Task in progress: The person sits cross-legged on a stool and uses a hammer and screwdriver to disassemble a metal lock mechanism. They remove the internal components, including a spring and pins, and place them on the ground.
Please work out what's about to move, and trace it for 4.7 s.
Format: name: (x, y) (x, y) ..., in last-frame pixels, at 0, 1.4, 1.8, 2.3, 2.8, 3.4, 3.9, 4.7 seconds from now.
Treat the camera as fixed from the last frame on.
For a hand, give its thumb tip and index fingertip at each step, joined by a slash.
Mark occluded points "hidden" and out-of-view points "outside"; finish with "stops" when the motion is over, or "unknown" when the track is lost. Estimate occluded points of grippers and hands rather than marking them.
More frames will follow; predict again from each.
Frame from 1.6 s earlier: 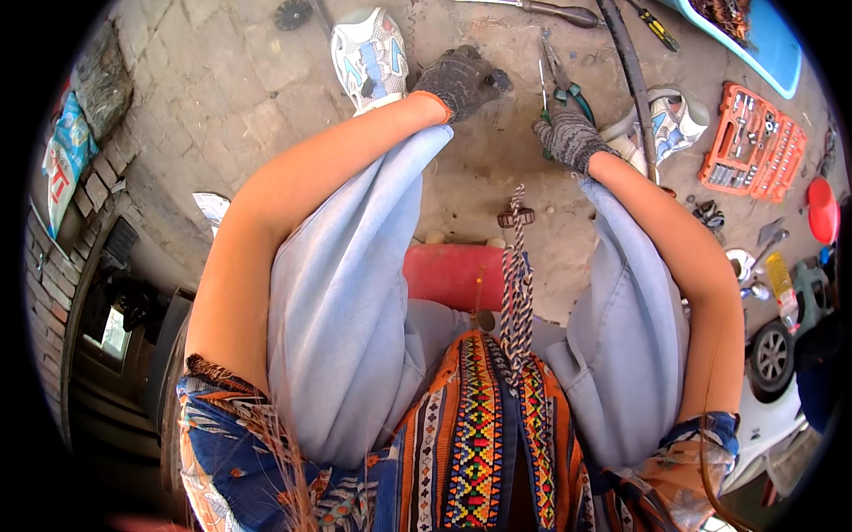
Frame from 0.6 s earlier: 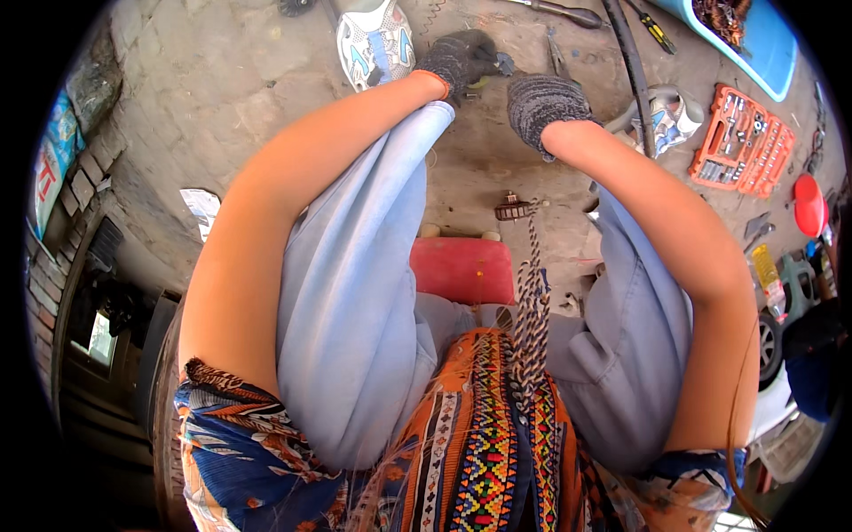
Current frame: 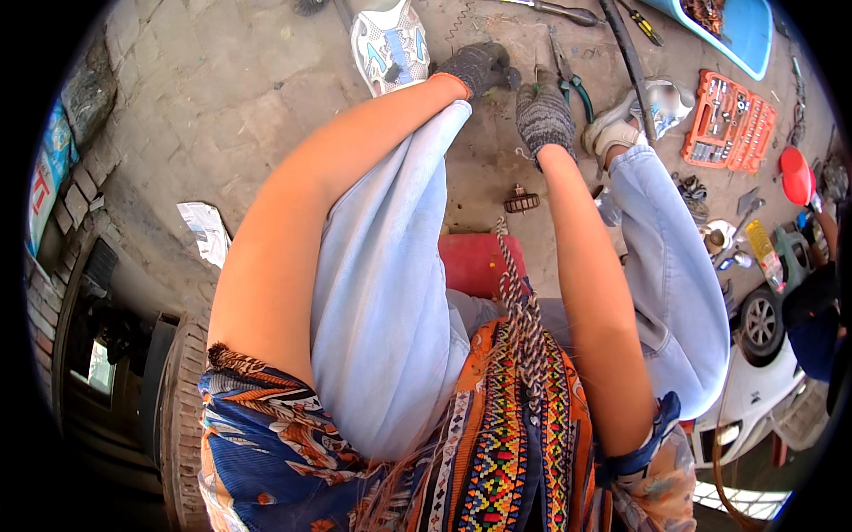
green-handled screwdriver: (537, 72) hidden hidden hidden hidden hidden (547, 73) (522, 36)
small metal lock mechanism with spring: (511, 77) (508, 66) (508, 70) (506, 68) (507, 66) (507, 65) (508, 74) (476, 39)
left hand: (503, 77)/(505, 62) (498, 69)/(495, 55) (499, 74)/(498, 56) (501, 69)/(498, 55) (501, 69)/(496, 54) (501, 69)/(496, 52) (503, 80)/(507, 55) (450, 60)/(478, 46)
right hand: (524, 87)/(538, 79) (500, 98)/(507, 93) (522, 107)/(527, 95) (517, 100)/(520, 90) (514, 93)/(518, 85) (520, 90)/(522, 87) (532, 79)/(534, 79) (509, 49)/(499, 44)

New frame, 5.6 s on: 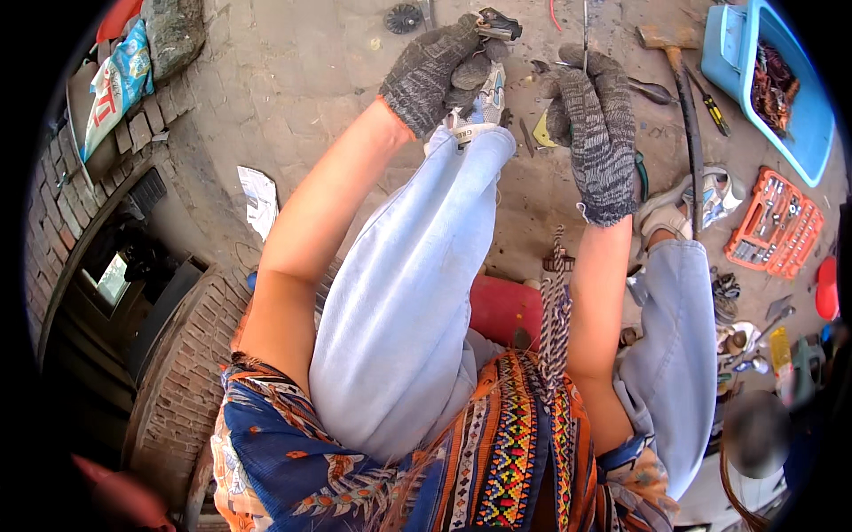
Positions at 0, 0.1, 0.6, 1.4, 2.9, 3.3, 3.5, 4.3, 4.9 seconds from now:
green-handled screwdriver: (586, 56) (578, 56) (529, 73) (506, 53) (620, 114) (602, 105) (595, 110) (621, 114) (605, 106)
small metal lock mechanism with spring: (497, 25) (490, 22) (469, 22) (491, 40) (590, 74) (575, 71) (571, 81) (582, 68) (582, 78)
left hand: (477, 31)/(500, 51) (471, 27)/(496, 48) (448, 35)/(464, 55) (471, 47)/(489, 69) (570, 100)/(586, 93) (576, 95)/(557, 79) (571, 98)/(554, 86) (574, 87)/(578, 94) (591, 103)/(569, 89)
right hand: (570, 79)/(563, 63) (569, 80)/(562, 62) (545, 96)/(538, 78) (530, 74)/(529, 54) (637, 154)/(628, 120) (615, 127)/(611, 110) (612, 129)/(609, 125) (638, 141)/(632, 117) (620, 128)/(618, 120)

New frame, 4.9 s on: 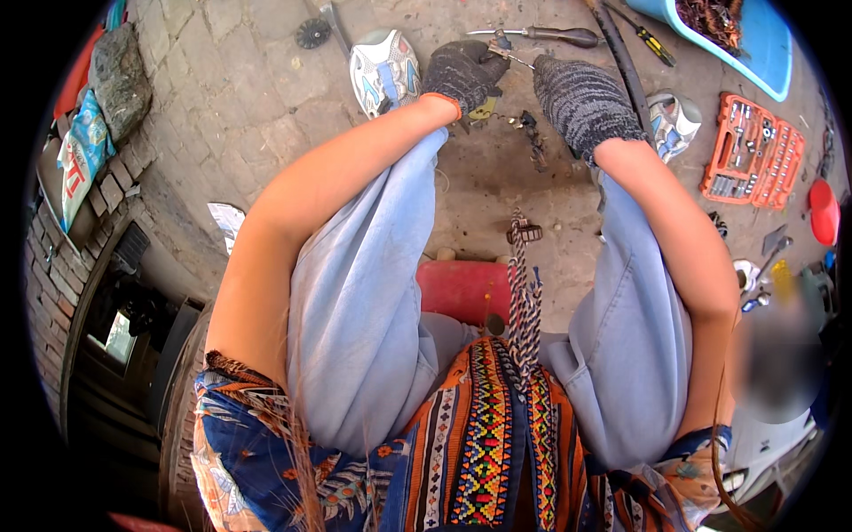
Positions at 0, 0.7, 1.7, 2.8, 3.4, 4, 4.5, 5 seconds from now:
green-handled screwdriver: (528, 65) (563, 88) (531, 109) (537, 145) (539, 116) (548, 83) (544, 74) (540, 70)
small metal lock mechanism with spring: (499, 44) (498, 74) (490, 107) (492, 135) (493, 111) (496, 38) (492, 32) (488, 35)
left hand: (513, 66)/(491, 58) (497, 90)/(508, 74) (488, 135)/(493, 129) (482, 169)/(486, 162) (482, 139)/(493, 135) (488, 59)/(512, 79) (487, 43)/(513, 64) (480, 43)/(500, 67)
right hand: (548, 84)/(547, 77) (592, 110)/(582, 81) (581, 117)/(544, 94) (558, 155)/(544, 141) (581, 120)/(559, 99) (569, 110)/(565, 83) (557, 98)/(552, 76) (557, 92)/(553, 72)

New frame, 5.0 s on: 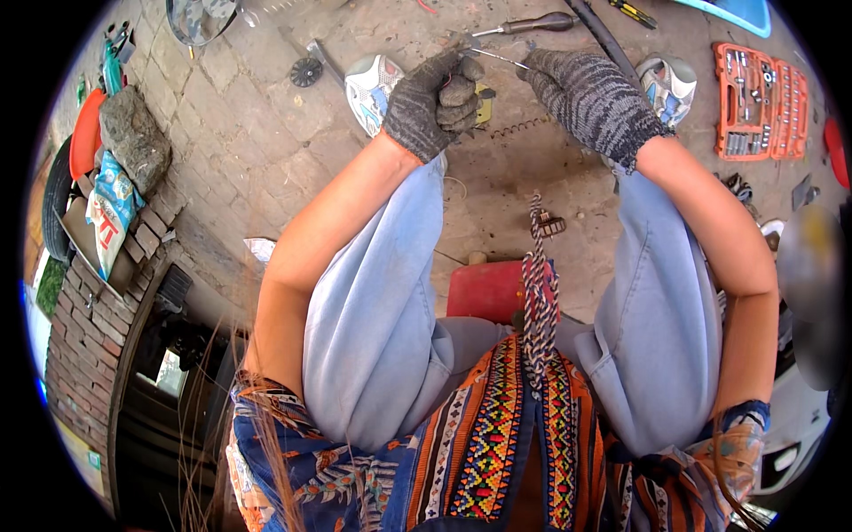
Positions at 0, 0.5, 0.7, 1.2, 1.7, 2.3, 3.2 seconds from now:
green-handled screwdriver: (516, 64) (499, 62) (490, 69) (478, 66) (542, 35) (535, 92) (535, 125)
small metal lock mechanism with spring: (455, 43) (451, 48) (451, 50) (483, 82) (521, 95) (477, 93) (470, 98)
left hand: (451, 52)/(475, 71) (449, 63)/(464, 82) (453, 59)/(472, 76) (476, 72)/(489, 94) (524, 122)/(541, 125) (467, 111)/(474, 92) (441, 87)/(441, 69)
right hand: (537, 82)/(531, 63) (528, 91)/(517, 70) (507, 84)/(498, 80) (506, 84)/(492, 61) (551, 65)/(541, 43) (550, 112)/(545, 88) (524, 100)/(519, 85)

